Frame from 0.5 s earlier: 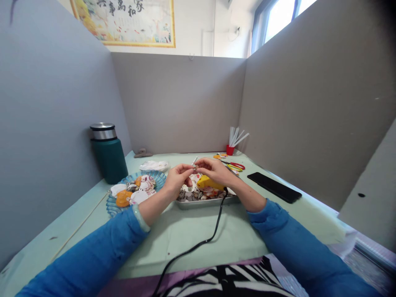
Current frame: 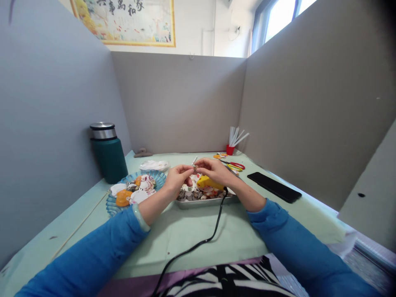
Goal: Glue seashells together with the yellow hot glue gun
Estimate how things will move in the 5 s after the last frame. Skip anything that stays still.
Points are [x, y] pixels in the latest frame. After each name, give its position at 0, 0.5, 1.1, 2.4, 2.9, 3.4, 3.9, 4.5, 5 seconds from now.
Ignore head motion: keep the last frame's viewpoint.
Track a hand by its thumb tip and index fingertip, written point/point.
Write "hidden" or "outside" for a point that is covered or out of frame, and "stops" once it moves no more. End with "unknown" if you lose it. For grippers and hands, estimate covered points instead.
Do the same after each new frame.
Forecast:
yellow hot glue gun: [209, 181] [209, 181] [209, 181] [207, 180] [212, 153] [209, 167] [206, 172] stops
small seashell craft piece: [194, 168] [193, 168] [191, 168] [192, 167] [190, 167] [187, 165] stops
left hand: [196, 169]/[193, 170] [195, 168]/[192, 169] [192, 168]/[191, 167] [192, 169]/[193, 171] [191, 169]/[191, 170] [190, 166]/[188, 167] stops
right hand: [197, 170]/[195, 167] [197, 171]/[194, 169] [196, 173]/[195, 170] [208, 192]/[211, 179] [214, 165]/[209, 159] [211, 175]/[210, 173] [213, 178]/[205, 174] stops

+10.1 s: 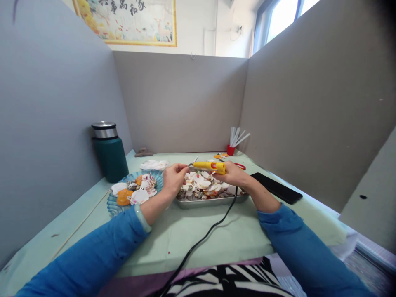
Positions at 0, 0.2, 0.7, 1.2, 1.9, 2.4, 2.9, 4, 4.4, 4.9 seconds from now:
yellow hot glue gun: [212, 167] [212, 167] [212, 166] [212, 166] [212, 172] [210, 184] stops
right hand: [215, 176]/[211, 175] [215, 176]/[211, 175] [216, 176]/[212, 175] [216, 175]/[212, 174] [212, 180]/[213, 173] [202, 177]/[203, 176] [195, 180]/[193, 180] [193, 165]/[189, 165] stops

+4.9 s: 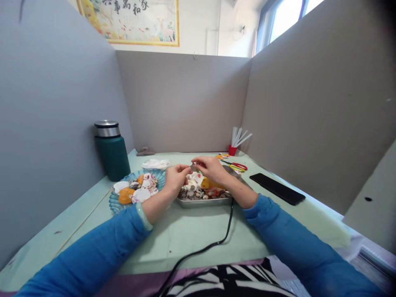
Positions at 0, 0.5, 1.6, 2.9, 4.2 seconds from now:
right hand: [196, 166]/[192, 163] [196, 165]/[190, 163] [195, 165]/[191, 163] [194, 186]/[191, 186] [195, 166]/[193, 164]

